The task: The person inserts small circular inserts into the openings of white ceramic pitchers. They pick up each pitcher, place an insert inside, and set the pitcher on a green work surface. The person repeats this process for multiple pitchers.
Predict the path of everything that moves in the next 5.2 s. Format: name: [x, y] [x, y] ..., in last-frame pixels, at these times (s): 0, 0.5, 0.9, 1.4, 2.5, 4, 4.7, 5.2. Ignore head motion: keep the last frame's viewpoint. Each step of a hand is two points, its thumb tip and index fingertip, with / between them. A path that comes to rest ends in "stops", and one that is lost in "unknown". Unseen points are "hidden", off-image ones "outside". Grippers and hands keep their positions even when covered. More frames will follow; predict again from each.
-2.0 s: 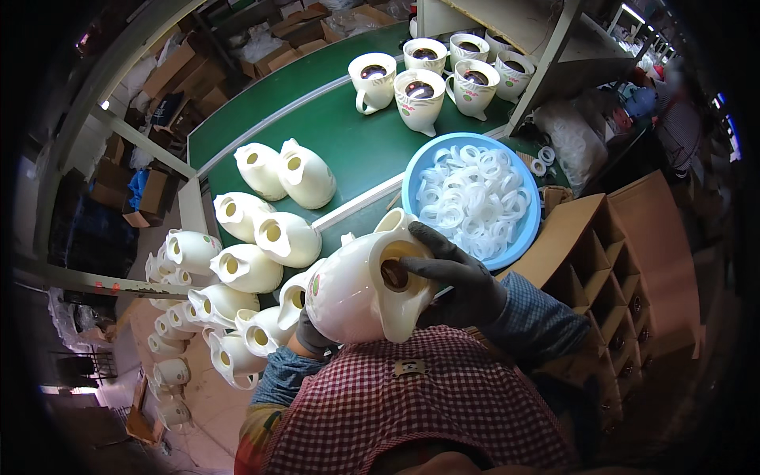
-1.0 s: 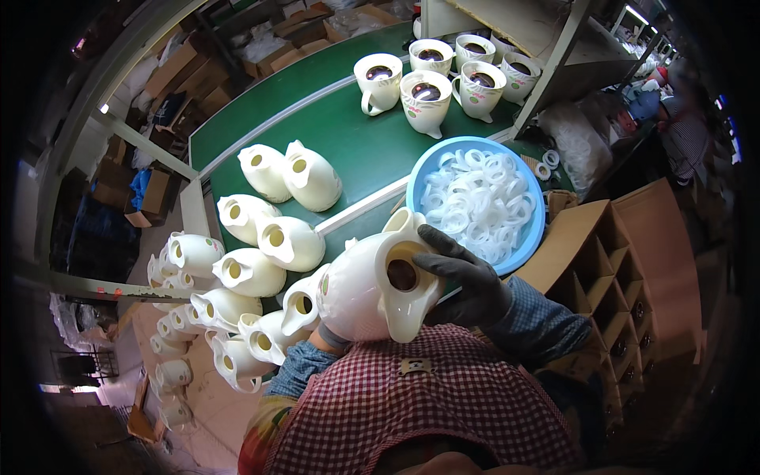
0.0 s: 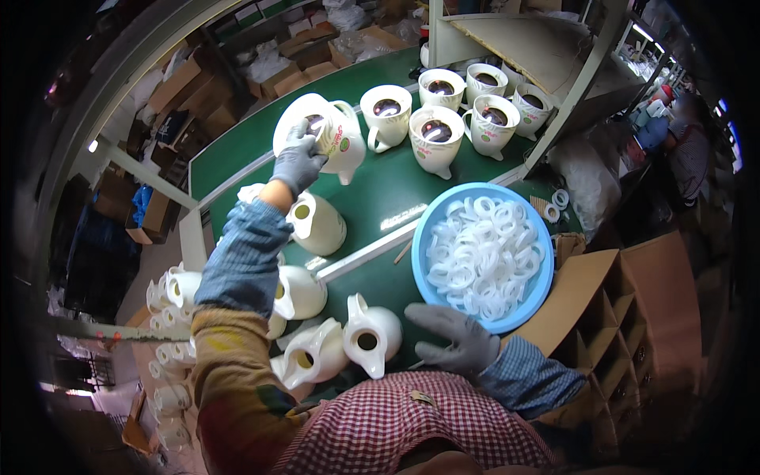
white floral pitcher: [321, 137] [333, 137] [344, 133] stops
shiny glass flask liner: hidden hidden [632, 378] [617, 396] [467, 403] [378, 384] [368, 376] [308, 355]
white silicone ring: hidden hidden hidden hidden hidden [417, 349] [400, 337] [347, 340]
left hand: [323, 160]/[319, 149] [337, 147]/[340, 133] [356, 159]/[359, 136] [377, 290]/[402, 272] [421, 389]/[450, 343] [348, 354]/[400, 330] [350, 343]/[386, 327] [283, 367]/[307, 331]
right hand: [422, 350]/[414, 310] [420, 348]/[412, 315] [404, 352]/[396, 317] [614, 382]/[618, 377] [492, 407]/[493, 376] [426, 379]/[423, 356] [409, 370]/[394, 339] [347, 260]/[338, 207]

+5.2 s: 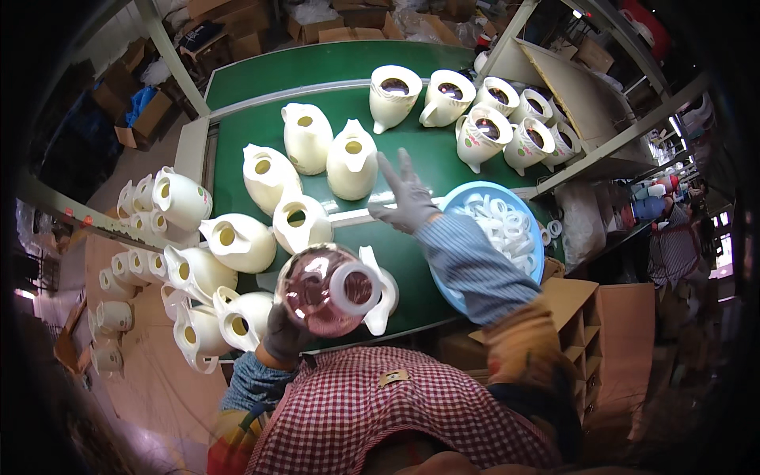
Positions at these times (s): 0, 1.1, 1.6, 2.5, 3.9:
white floral pitcher: [351, 163] [401, 293] [390, 311] [411, 327] [392, 283]
shiny glass flask liner: [325, 291] hidden [419, 306] [432, 322] [424, 285]
left hand: [280, 303]/[310, 271] [369, 309]/[384, 279] [403, 327]/[409, 287] unknown
right hand: [368, 209]/[376, 156] [475, 330]/[476, 309] [454, 348]/[459, 331] [456, 355]/[462, 339] [459, 319]/[460, 293]

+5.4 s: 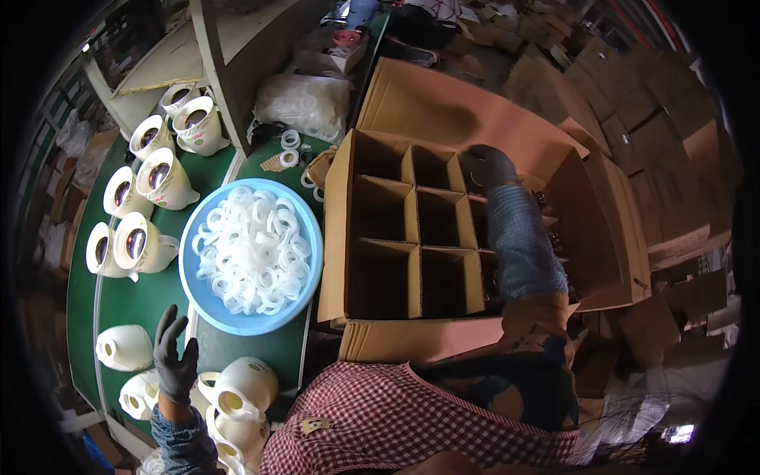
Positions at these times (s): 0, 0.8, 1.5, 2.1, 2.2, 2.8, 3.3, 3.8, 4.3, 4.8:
white floral pitcher: [125, 348] [125, 348] [125, 348] [125, 348] [125, 348] [125, 348] [125, 348] [124, 339] [129, 299] [216, 422]
shiny glass flask liner: [477, 178] [369, 202] [200, 458] [194, 455] [195, 461] [187, 464] [172, 472] [175, 473] outside [186, 471]
white silicone ring: hidden hidden hidden [212, 393] [216, 399] [196, 400] [184, 419] [197, 433] [178, 423] hidden
left hand: [189, 344]/[182, 320] [302, 407]/[280, 361] outside/[219, 432] [212, 456]/[208, 409] [210, 455]/[207, 408] [236, 450]/[203, 423] [197, 465]/[191, 420] outside/[200, 450] outside/[186, 439] [245, 428]/[215, 405]
right hand: [458, 161]/[465, 154] [421, 200]/[408, 141] [213, 270]/[212, 255] [198, 390]/[196, 387] [205, 398]/[200, 394] [217, 432]/[170, 380] [211, 438]/[161, 417] [127, 341]/[119, 323] [136, 234]/[130, 226] [253, 409]/[227, 395]

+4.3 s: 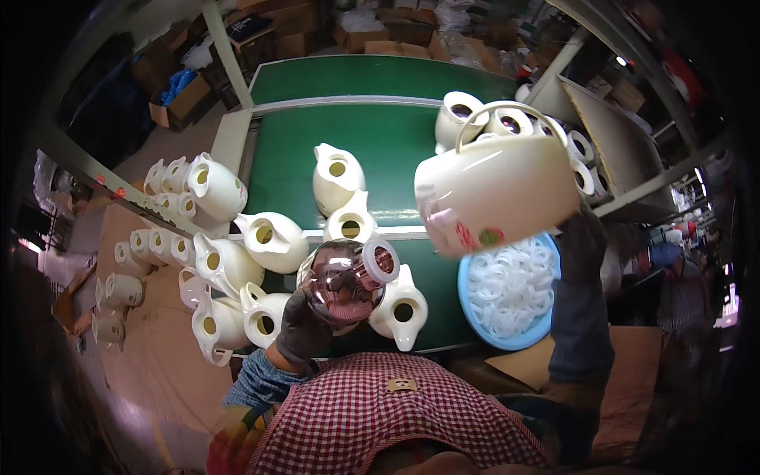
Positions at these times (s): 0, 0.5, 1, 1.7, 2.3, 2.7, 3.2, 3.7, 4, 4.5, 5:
white floral pitcher: [496, 192] [438, 324] [417, 344] [408, 344] [428, 145] [394, 118] [401, 114] [416, 121] stops
shiny glass flask liner: [343, 281] [398, 314] [456, 345] [436, 358] [408, 169] [395, 110] [400, 105] [419, 113] stops
shiny glass flask liner: hidden hidden hidden hidden hidden hidden [630, 402] [592, 431] [579, 439] [603, 440] [539, 385]
left hand: [302, 286]/[342, 261] [408, 341]/[420, 304] [422, 352]/[438, 321] [379, 317]/[395, 300] [396, 169]/[400, 145] [386, 131]/[396, 122] [402, 121]/[412, 107] [415, 225]/[437, 217] [422, 284]/[450, 276] [436, 338]/[461, 326] [453, 362]/[472, 342]
right hand: [574, 216]/[569, 200] [496, 368]/[500, 342] [473, 384]/[475, 356] [461, 389]/[469, 373] [477, 346]/[483, 321] [456, 348]/[456, 327] [475, 350]/[478, 332] [587, 432]/[586, 439] [577, 433]/[576, 440] [609, 436]/[616, 437] [516, 401]/[546, 366]

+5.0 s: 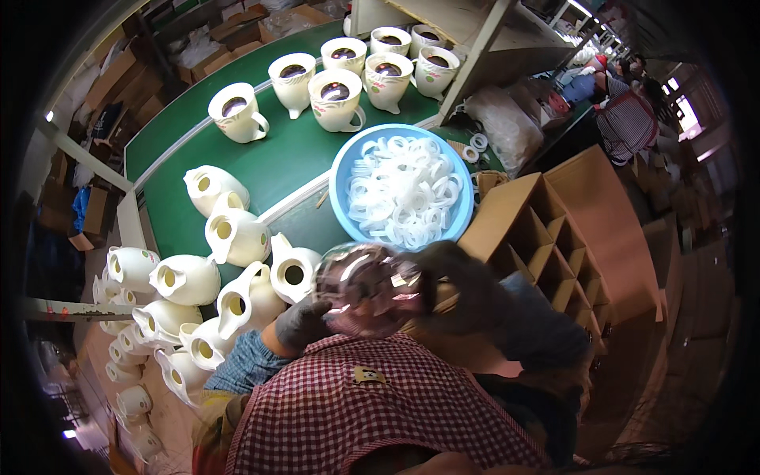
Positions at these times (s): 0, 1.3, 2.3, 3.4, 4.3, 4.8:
white floral pitcher: [296, 271] [296, 271] [296, 271] [296, 271] [292, 278] [360, 205]
shiny glass flask liner: [366, 289] [246, 269] [260, 298] [251, 290] [203, 312] [195, 313]
white silicone ring: hidden [318, 245] [324, 274] [335, 247] [222, 279] [238, 267]
left hand: [322, 303]/[354, 273] [241, 287]/[287, 256] [263, 289]/[298, 267] [277, 302]/[272, 269] [233, 334]/[216, 302] [211, 331]/[225, 288]
right hand: [414, 313]/[412, 259] [334, 269]/[321, 246] [332, 310]/[314, 254] [328, 281]/[306, 229] [326, 310]/[289, 280] [417, 212]/[413, 170]

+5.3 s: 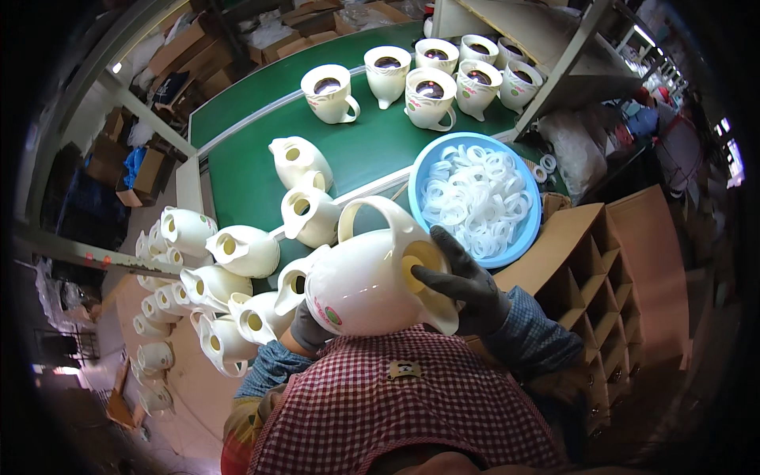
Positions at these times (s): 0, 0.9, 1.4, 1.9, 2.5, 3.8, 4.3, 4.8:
white floral pitcher: [374, 280] [376, 275] [371, 275] [371, 273] [351, 150] [381, 112] stops
shiny glass flask liner: [337, 273] [397, 273] [388, 276] [390, 274] hidden [383, 104] stops
shiny glass flask liner: hidden hidden hidden hidden hidden [616, 370] [617, 371] [512, 273]
left hand: [360, 298]/[361, 263] [391, 294]/[392, 253] [381, 293]/[382, 253] [373, 291]/[374, 255] [313, 178]/[315, 160] [370, 199]/[384, 181] [406, 288]/[421, 262] [427, 309]/[441, 260]
right hand: [419, 309]/[412, 274] [412, 314]/[422, 245] [409, 317]/[418, 255] [410, 311]/[418, 251] [419, 277]/[423, 228] [630, 342]/[630, 345] [622, 367]/[626, 366] [545, 304]/[561, 259]

